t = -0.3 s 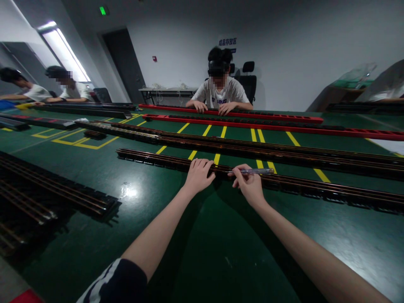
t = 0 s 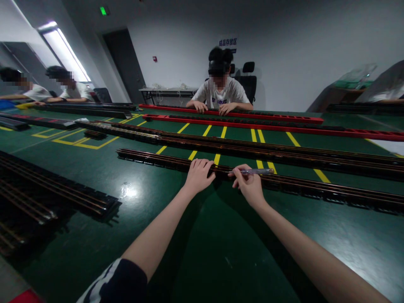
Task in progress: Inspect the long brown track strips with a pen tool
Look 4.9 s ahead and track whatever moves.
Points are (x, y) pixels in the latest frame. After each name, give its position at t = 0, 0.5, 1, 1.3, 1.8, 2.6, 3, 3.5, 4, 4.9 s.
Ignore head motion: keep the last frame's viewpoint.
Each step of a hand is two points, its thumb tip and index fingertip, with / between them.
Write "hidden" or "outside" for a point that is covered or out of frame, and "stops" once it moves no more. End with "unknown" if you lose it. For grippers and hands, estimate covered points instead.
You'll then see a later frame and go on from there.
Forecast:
long brown track strip: (271, 181) (271, 181) (271, 182) (271, 182) (269, 181) (263, 180) (261, 179) stops
left hand: (213, 172)/(214, 164) (214, 172)/(214, 164) (214, 171)/(213, 164) (213, 171)/(214, 164) (213, 170)/(215, 164) (205, 169)/(213, 164) (203, 168)/(211, 164) (213, 172)/(215, 163) stops

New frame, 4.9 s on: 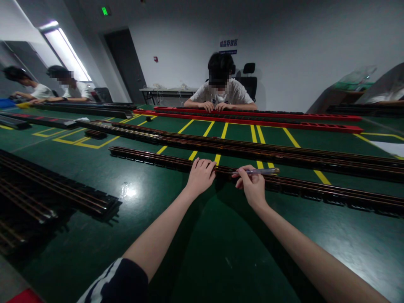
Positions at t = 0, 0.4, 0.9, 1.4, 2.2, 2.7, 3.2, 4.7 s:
long brown track strip: (260, 180) (258, 179) (252, 178) (252, 178) (252, 178) (252, 179) (249, 178) (241, 177)
left hand: (214, 170)/(216, 164) (209, 171)/(216, 164) (204, 169)/(212, 164) (207, 170)/(214, 163) (216, 171)/(215, 165) (215, 171)/(216, 164) (212, 171)/(216, 164) (203, 170)/(212, 165)

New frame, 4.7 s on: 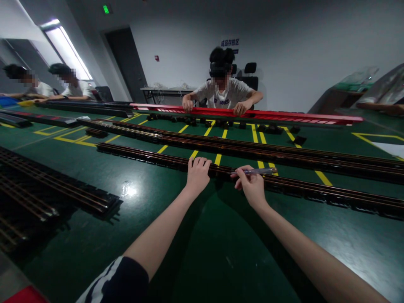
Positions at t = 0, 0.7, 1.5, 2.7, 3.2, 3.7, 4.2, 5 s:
long brown track strip: (242, 177) (242, 177) (242, 177) (241, 177) (240, 177) (234, 176) (230, 174) (230, 174)
left hand: (204, 169)/(212, 164) (213, 172)/(216, 163) (216, 172)/(215, 164) (215, 170)/(215, 165) (214, 170)/(217, 165) (209, 170)/(217, 165) (206, 168)/(213, 165) (216, 173)/(217, 164)

